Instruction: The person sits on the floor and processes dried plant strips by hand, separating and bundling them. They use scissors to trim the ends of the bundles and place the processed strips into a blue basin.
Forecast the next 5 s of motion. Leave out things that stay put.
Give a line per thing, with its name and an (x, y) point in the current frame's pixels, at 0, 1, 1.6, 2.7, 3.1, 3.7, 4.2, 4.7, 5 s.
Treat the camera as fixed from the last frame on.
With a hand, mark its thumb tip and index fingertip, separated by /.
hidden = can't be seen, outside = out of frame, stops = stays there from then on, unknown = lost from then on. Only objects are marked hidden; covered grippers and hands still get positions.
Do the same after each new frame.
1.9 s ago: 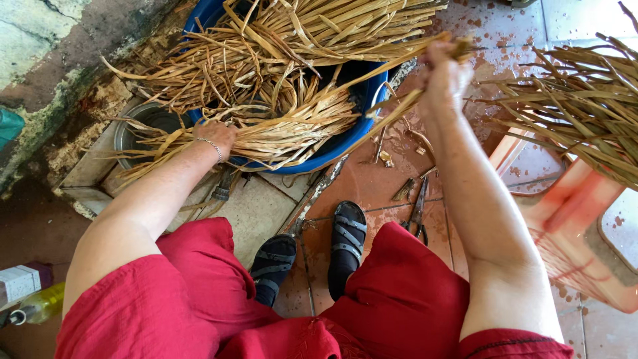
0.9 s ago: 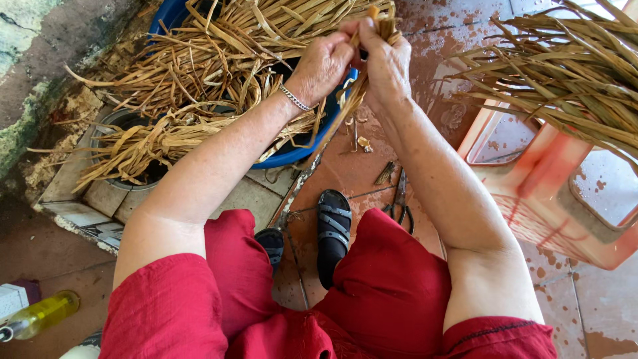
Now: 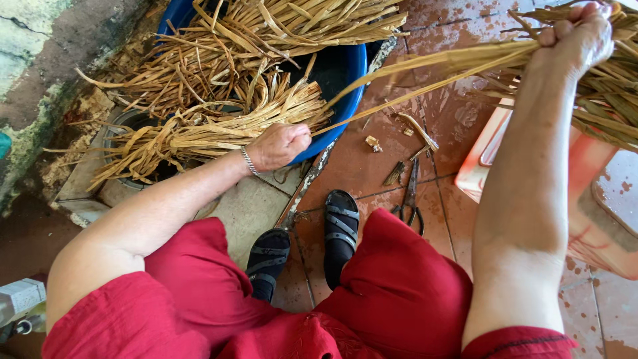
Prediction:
bundle of dried plant strips: (469, 58) (437, 92) (373, 104) (410, 55) (445, 60) (481, 71) (506, 88) (419, 105) (406, 100)
left hand: (310, 138)/(304, 143) (293, 119)/(292, 113) (332, 72)/(332, 63) (385, 69)/(379, 89) (348, 116)/(334, 130) (289, 161)/(286, 172) (283, 120)/(291, 121) (298, 107)/(299, 104) (275, 130)/(278, 123)
right hand: (593, 2)/(587, 9) (425, 31)/(431, 31) (365, 43)/(365, 45) outside (565, 9)/(558, 11) outside/(629, 21) (635, 17)/(618, 32) (422, 35)/(433, 31) (403, 28)/(407, 33)

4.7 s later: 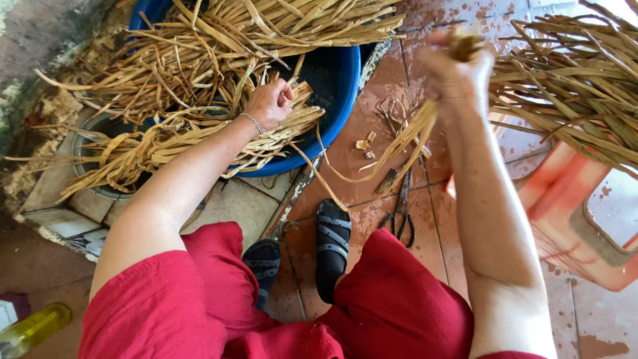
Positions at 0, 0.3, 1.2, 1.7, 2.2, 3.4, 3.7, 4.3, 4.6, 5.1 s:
bundle of dried plant strips: (421, 122) (408, 118) (395, 132) (358, 118) (374, 100) (504, 94) (487, 94) (413, 121) (374, 121) (361, 120)
left hand: (286, 107)/(287, 104) (260, 130)/(264, 122) (265, 109)/(261, 107) (317, 100)/(312, 87) (378, 57)/(377, 80) (266, 165)/(257, 172) (236, 126)/(245, 129) (253, 91)/(251, 93) (268, 82)/(272, 80) (289, 104)/(293, 97)
right hand: (429, 45)/(440, 40) (409, 38)/(412, 42) (390, 60)/(394, 66) (357, 43)/(349, 40) (415, 9)/(393, 22) outside (624, 14)/(604, 31) (432, 43)/(440, 41) (373, 56)/(368, 59) (360, 47)/(364, 53)

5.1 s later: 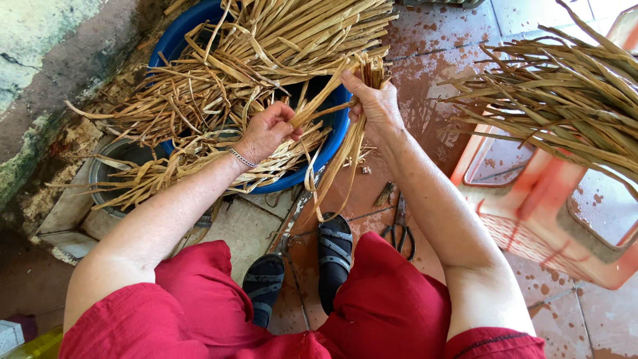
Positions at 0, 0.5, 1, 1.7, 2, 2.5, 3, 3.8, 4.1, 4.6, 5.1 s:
bundle of dried plant strips: (354, 135) (341, 136) (349, 122) (400, 101) (440, 95) hidden hidden (329, 133) (335, 134) (317, 118) (347, 97)
left hand: (292, 126)/(295, 120) (317, 99)/(322, 100) (335, 107)/(338, 118) (323, 147)/(317, 146) (293, 158)/(286, 156) (235, 147)/(230, 147) (275, 136)/(267, 137) (275, 120)/(273, 118) (271, 103)/(267, 99) (307, 80)/(310, 74) (339, 73)/(340, 73)
right hand: (347, 73)/(351, 79) (322, 88)/(323, 89) (360, 67)/(351, 77) (495, 47)/(487, 48) (583, 51)/(574, 52) unknown

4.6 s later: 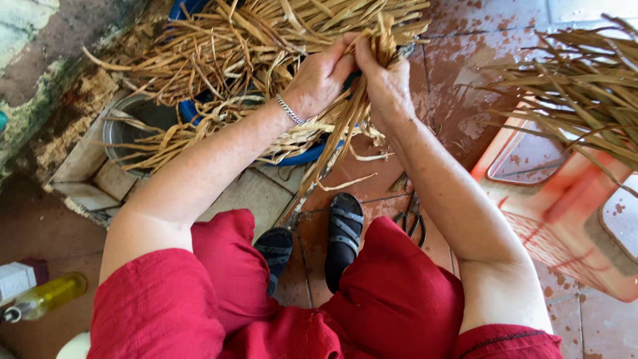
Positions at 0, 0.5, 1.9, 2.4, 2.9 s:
bundle of dried plant strips: (354, 105) (389, 85) (519, 95) (471, 99) (394, 109)
left hand: (348, 60)/(353, 54) (385, 56)/(385, 57) (273, 145)/(282, 147) (313, 130)/(322, 123) (351, 91)/(356, 71)
right hand: (362, 43)/(351, 47) (426, 10)/(419, 23) (585, 47)/(587, 57) (513, 42)/(531, 48) (397, 47)/(393, 54)

